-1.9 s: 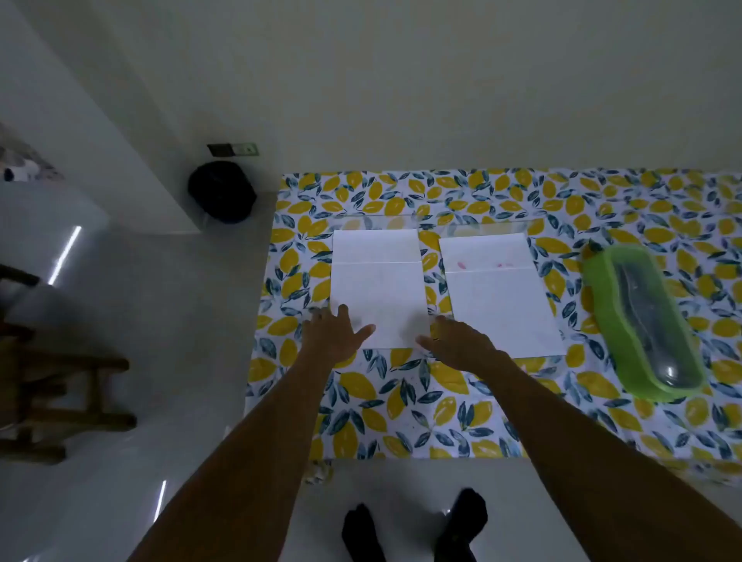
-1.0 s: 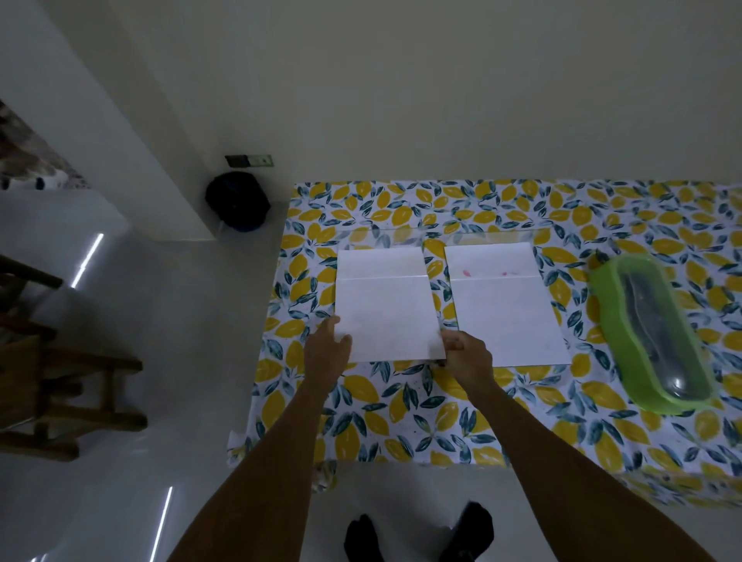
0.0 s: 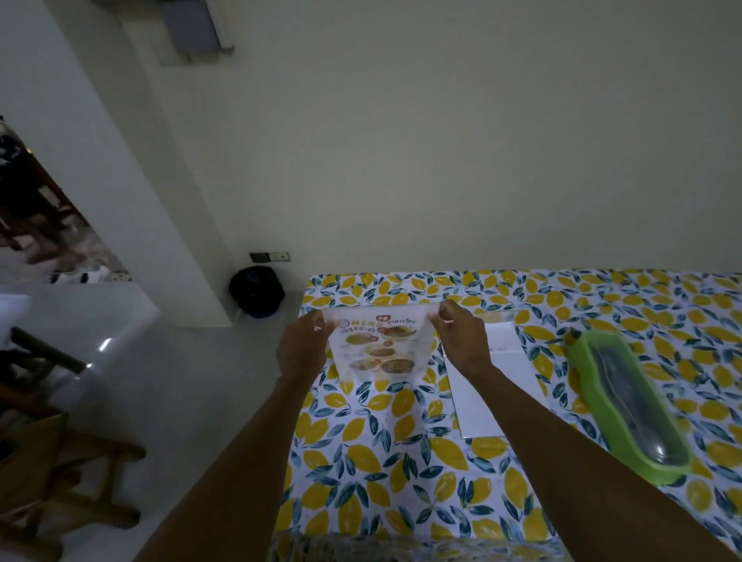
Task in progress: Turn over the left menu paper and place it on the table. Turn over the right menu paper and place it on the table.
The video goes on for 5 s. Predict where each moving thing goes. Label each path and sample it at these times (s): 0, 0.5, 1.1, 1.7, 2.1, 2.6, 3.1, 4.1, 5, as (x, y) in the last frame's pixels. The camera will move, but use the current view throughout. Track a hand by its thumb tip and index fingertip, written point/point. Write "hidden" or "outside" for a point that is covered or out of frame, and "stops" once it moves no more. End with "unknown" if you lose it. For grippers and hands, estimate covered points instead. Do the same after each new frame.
Thai food menu in clear stand: (380, 344) (380, 326) stops
Chinese food menu in clear stand: (501, 373) (501, 373) (501, 373) (501, 373) (501, 373) (501, 373) (501, 373) (529, 408) (532, 357)
left hand: (334, 319)/(323, 332) (335, 294)/(328, 304) (341, 293)/(326, 292) (377, 330)/(346, 311) (443, 360)/(411, 337) (497, 371)/(461, 366) (492, 381)/(460, 384) (481, 421)/(472, 397) (479, 343)/(470, 361)
right hand: (433, 314)/(442, 325) (429, 289)/(433, 297) (431, 300)/(433, 302) (446, 329)/(462, 311) (504, 366)/(520, 346) (533, 375)/(542, 362) (535, 389)/(542, 380) (609, 426)/(595, 414) (595, 347)/(594, 359)

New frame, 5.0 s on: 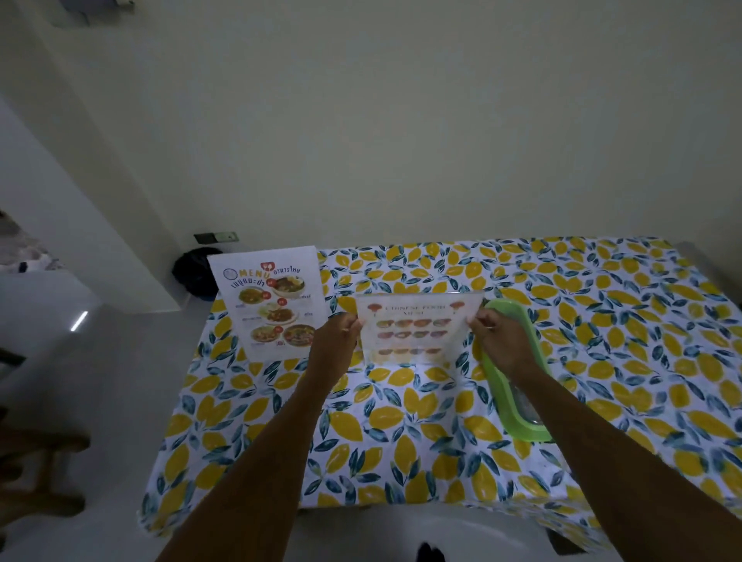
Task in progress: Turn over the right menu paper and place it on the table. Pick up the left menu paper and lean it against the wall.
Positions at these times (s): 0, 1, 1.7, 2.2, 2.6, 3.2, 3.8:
Thai food menu in clear stand: (275, 307) (275, 307) (275, 307) (275, 307) (275, 307) (249, 263) (238, 215)
Chinese food menu in clear stand: (415, 329) (409, 306) stops
left hand: (359, 319)/(351, 337) (363, 288)/(358, 298) (298, 332)/(271, 327) (224, 363)/(198, 351) (237, 329)/(212, 313) (208, 273)/(200, 262) (201, 220)/(195, 214)
right hand: (470, 317)/(472, 329) (455, 292)/(463, 300) (360, 319)/(382, 305) (298, 346)/(320, 317) (310, 326)/(331, 302) (289, 268)/(301, 262) (272, 225)/(287, 218)

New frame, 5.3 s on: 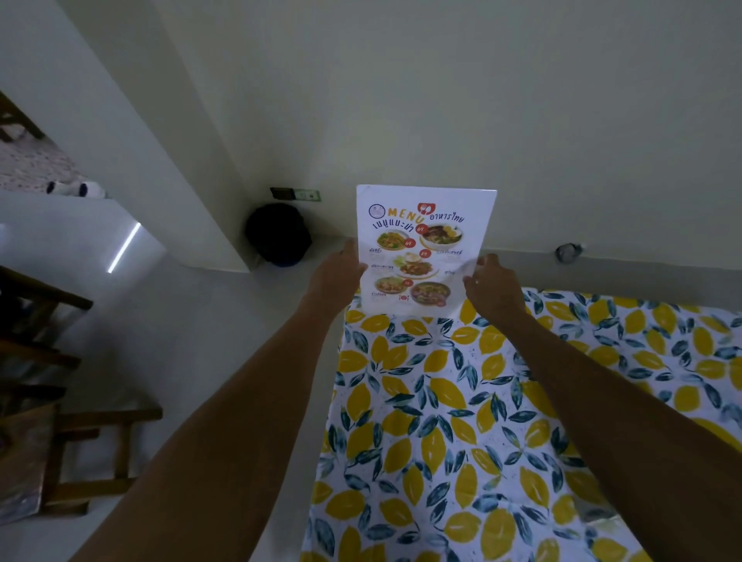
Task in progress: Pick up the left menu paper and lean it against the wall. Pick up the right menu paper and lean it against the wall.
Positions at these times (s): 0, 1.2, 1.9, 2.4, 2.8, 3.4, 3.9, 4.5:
left hand: (362, 262)/(352, 250) (571, 384)/(502, 333) outside/(675, 472) (685, 527)/(632, 482) (690, 501)/(643, 474) outside outside outside
right hand: (466, 277)/(483, 270) (709, 394)/(725, 341) outside outside outside outside outside outside

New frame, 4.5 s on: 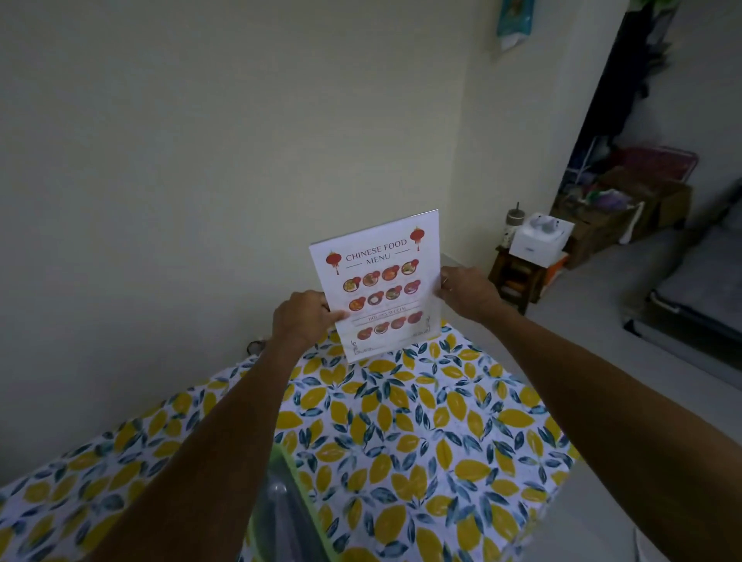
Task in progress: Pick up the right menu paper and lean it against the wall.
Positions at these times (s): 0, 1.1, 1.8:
Chinese food menu in clear stand: (383, 289) (380, 279) (374, 275)
left hand: (350, 312)/(333, 309) (363, 291)/(349, 296) (359, 288)/(351, 295)
right hand: (438, 287)/(442, 289) (410, 273)/(413, 277) (406, 272)/(408, 277)

